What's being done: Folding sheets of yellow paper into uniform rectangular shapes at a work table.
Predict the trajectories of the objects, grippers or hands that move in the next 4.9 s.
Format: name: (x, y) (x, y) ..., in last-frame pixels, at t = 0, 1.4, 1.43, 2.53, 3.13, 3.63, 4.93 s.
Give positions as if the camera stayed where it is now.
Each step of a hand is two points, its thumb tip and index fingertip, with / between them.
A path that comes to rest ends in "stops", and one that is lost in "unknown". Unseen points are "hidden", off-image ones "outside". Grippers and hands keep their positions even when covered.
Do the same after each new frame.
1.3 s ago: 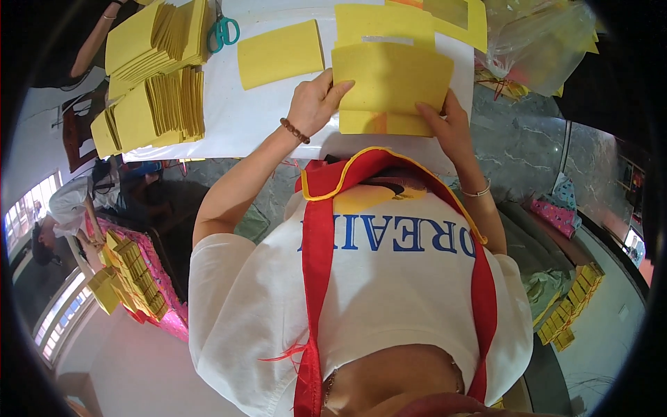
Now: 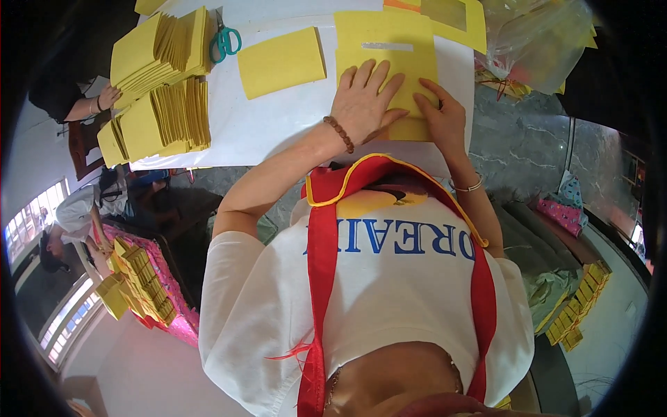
yellow paper sheet with silver foil: (390, 83) (280, 47) (280, 52) (285, 58) (281, 65) stops
yellow paper sheet with silver foil: (384, 31) (384, 31) (384, 31) (384, 31) (389, 81) (388, 74) (388, 71)
left hand: (398, 108)/(398, 76) (284, 69)/(289, 44) (276, 70)/(281, 47) (295, 77)/(289, 58) (359, 122)/(366, 108) (358, 99)/(354, 96) (356, 112)/(356, 108)
right hand: (417, 97)/(422, 83) (454, 106)/(445, 93) (451, 106)/(443, 94) (413, 115)/(413, 102) (428, 104)/(417, 99) (421, 114)/(418, 96) (437, 110)/(434, 93)

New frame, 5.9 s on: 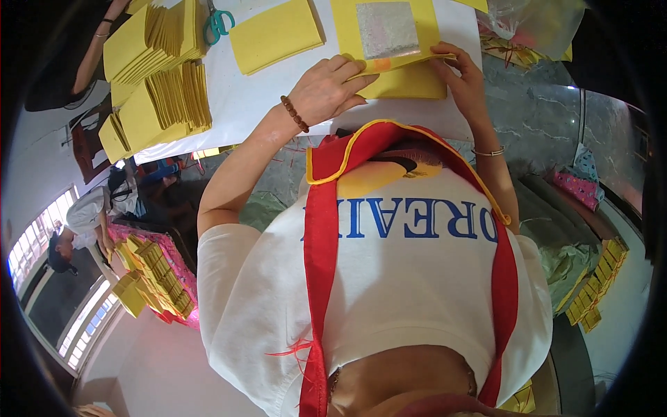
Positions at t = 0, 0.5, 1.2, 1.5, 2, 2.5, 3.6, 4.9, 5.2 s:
yellow paper sheet with silver foil: (389, 34) (388, 31) (388, 33) (388, 33) (387, 28) (388, 28) (394, 37) (414, 28) (404, 39)
left hand: (362, 97)/(375, 77) (356, 76)/(356, 72) (350, 79)/(350, 77) (351, 80)/(352, 78) (348, 77)/(347, 73) (353, 85)/(368, 54) (349, 90)/(379, 71) (312, 12)/outside (344, 56)/(371, 37)
right hand: (437, 62)/(435, 48) (437, 59)/(437, 45) (454, 61)/(440, 45) (452, 65)/(439, 44) (439, 73)/(437, 41) (435, 68)/(436, 41) (437, 56)/(434, 29) (458, 39)/(446, 27) (446, 54)/(433, 43)

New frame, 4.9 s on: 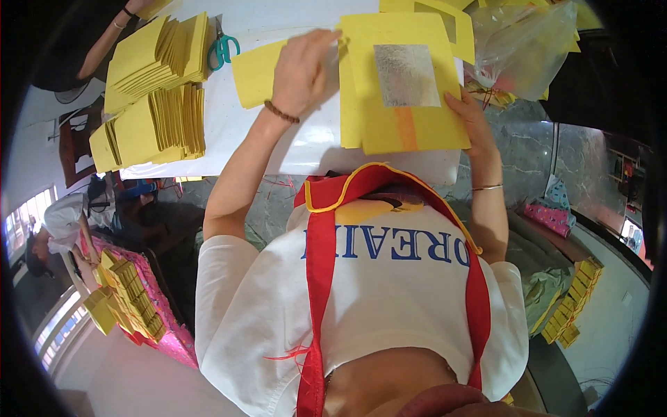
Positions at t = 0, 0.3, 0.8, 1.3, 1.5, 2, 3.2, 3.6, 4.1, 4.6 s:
yellow paper sheet with silver foil: (406, 79) (398, 91) (390, 115) (389, 101) (385, 91) (383, 92) (386, 92) (386, 90) (385, 90) (279, 54)
left hand: (321, 58)/(339, 33) (342, 103)/(370, 89) (347, 138)/(361, 127) (351, 118)/(348, 108) (351, 112)/(339, 90) (352, 107)/(328, 76) (397, 114)/(400, 84) (394, 116)/(399, 86) (381, 123)/(398, 99) (272, 78)/(284, 52)
right hand: (446, 93)/(435, 80) (433, 107)/(422, 94) (425, 141)/(426, 120) (417, 123)/(419, 104) (421, 116)/(429, 93) (414, 114)/(418, 95) (411, 111)/(416, 92) (396, 146)/(405, 118) (433, 118)/(429, 105) (436, 121)/(432, 111)

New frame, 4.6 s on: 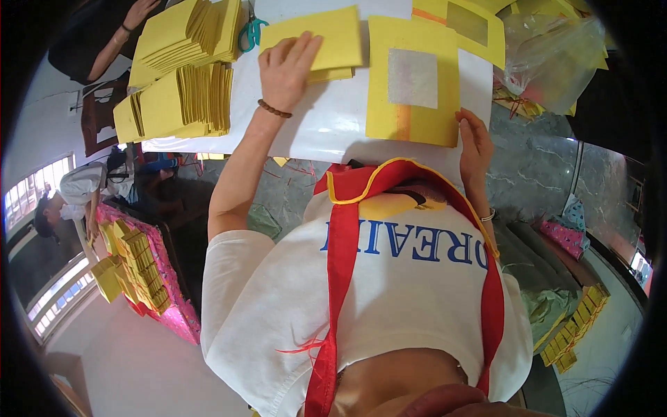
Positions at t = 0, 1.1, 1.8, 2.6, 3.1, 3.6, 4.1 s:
yellow paper sheet with silver foil: (313, 40) (315, 55) (309, 56) stops
left hand: (304, 62)/(317, 38) (319, 80)/(317, 58) (378, 92)/(366, 68) (384, 136)/(391, 117) (385, 134)/(391, 120) (391, 118)/(384, 114) (390, 107)/(385, 107)
right hand: (463, 122)/(460, 112) (454, 122)/(457, 105) (463, 113)/(460, 98) (453, 124)/(448, 116) stops

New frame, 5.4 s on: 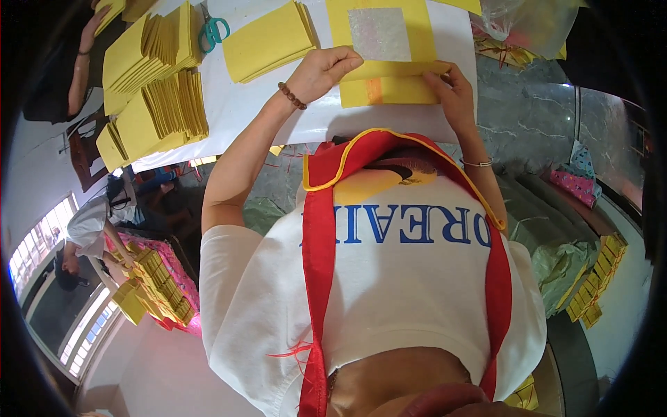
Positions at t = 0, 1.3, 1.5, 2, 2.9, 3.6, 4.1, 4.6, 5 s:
yellow paper sheet with silver foil: (381, 39) (386, 55) (385, 56) (383, 54) (385, 54) (312, 19) (268, 38) stops
left hand: (357, 64)/(359, 65) (349, 64)/(335, 75) (349, 66)/(336, 76) (339, 56)/(321, 45) (397, 82)/(399, 48) (308, 42)/(323, 6) (277, 63)/(277, 37) (285, 60)/(276, 39) (311, 58)/(306, 39)
right hand: (426, 76)/(428, 65) (424, 71)/(431, 44) (422, 67)/(426, 48) (420, 65)/(425, 47) (410, 104)/(411, 79) (468, 80)/(458, 62) (450, 79)/(438, 71) (435, 81)/(434, 68) (427, 83)/(423, 72)

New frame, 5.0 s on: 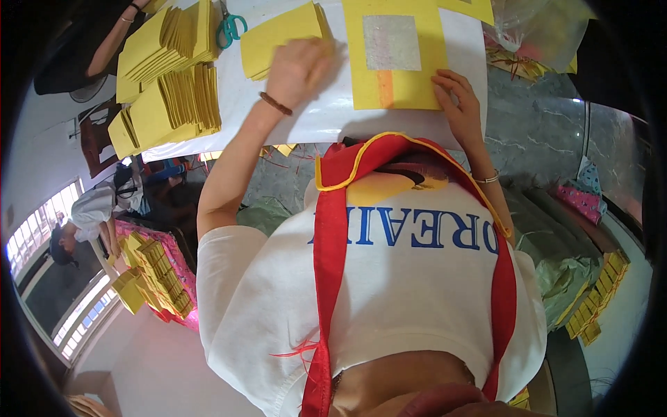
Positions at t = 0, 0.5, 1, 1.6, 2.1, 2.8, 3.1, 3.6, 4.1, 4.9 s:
left hand: (326, 60)/(323, 41) (370, 99)/(376, 85) (366, 85)/(365, 81) (363, 86)/(365, 84) (368, 99)/(393, 88) (366, 89)/(376, 80) (367, 104)/(382, 92) (367, 98)/(377, 88) (366, 107)/(383, 93) (367, 92)/(367, 86)
right hand: (439, 90)/(435, 79) (451, 80)/(437, 79) (445, 92)/(439, 76) (438, 102)/(438, 74) (438, 85)/(438, 74) (445, 91)/(442, 80) (440, 85)/(440, 74) stops

